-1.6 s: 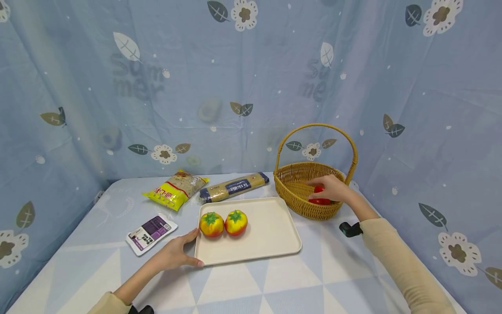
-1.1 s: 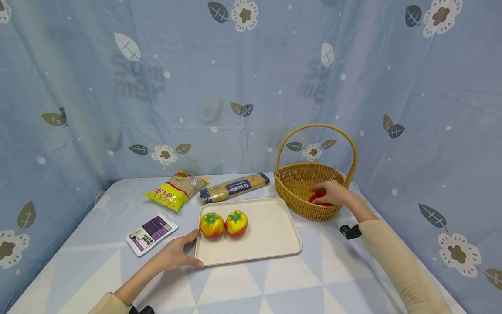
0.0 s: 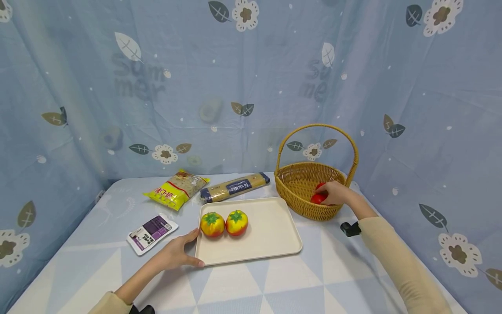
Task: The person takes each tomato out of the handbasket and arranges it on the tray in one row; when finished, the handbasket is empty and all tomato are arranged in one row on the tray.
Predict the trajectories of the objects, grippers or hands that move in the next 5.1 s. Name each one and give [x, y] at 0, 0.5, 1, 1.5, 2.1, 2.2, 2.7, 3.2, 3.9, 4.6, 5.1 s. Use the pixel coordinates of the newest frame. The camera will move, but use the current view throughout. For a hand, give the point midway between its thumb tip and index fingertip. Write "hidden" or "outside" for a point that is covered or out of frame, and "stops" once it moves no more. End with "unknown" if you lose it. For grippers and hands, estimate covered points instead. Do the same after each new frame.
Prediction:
red and yellow tomato: [320, 200] [318, 196] [316, 194] [316, 191] [314, 189] [313, 189] [307, 192] [294, 199] [277, 212] [266, 218] [260, 221]
right hand: [316, 199] [314, 194] [314, 192] [314, 188] [313, 186] [313, 186] [309, 190] [295, 197] [279, 208] [266, 215] [260, 217]

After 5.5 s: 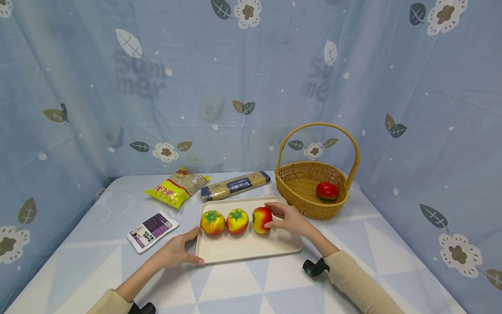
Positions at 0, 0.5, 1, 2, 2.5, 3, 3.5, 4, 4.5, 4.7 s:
right hand: [263, 216] [269, 217] [273, 219] [265, 219] [262, 218] [264, 218] [271, 215] [284, 205] [296, 193] [300, 190]

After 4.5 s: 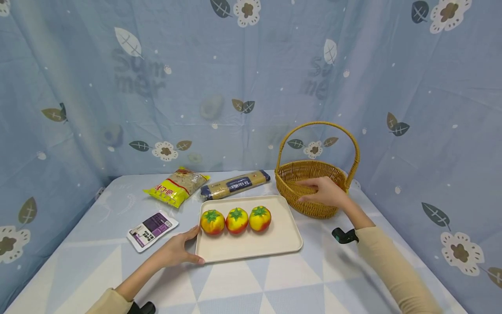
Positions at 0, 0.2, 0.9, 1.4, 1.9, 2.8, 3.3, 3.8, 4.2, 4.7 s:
red and yellow tomato: [327, 191] [327, 191] [327, 191] [327, 191] [327, 191] [324, 191] [318, 187] [313, 188] [314, 188] [319, 190]
right hand: [296, 192] [300, 190] [311, 183] [314, 182] [318, 184] [318, 186] [312, 183] [308, 184] [310, 184] [318, 187]

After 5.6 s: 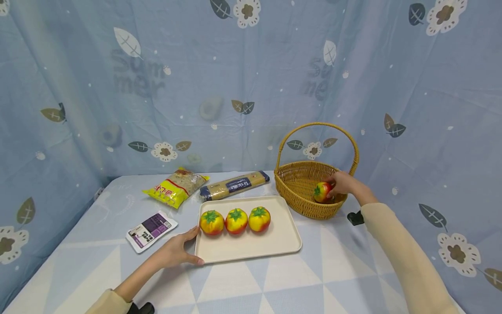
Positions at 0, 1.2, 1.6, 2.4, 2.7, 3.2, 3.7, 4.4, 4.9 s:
red and yellow tomato: [322, 192] [311, 182] [307, 180] [296, 194] [292, 199] [287, 208] [284, 216] stops
right hand: [323, 189] [315, 180] [312, 180] [301, 194] [297, 200] [291, 208] [288, 214] stops

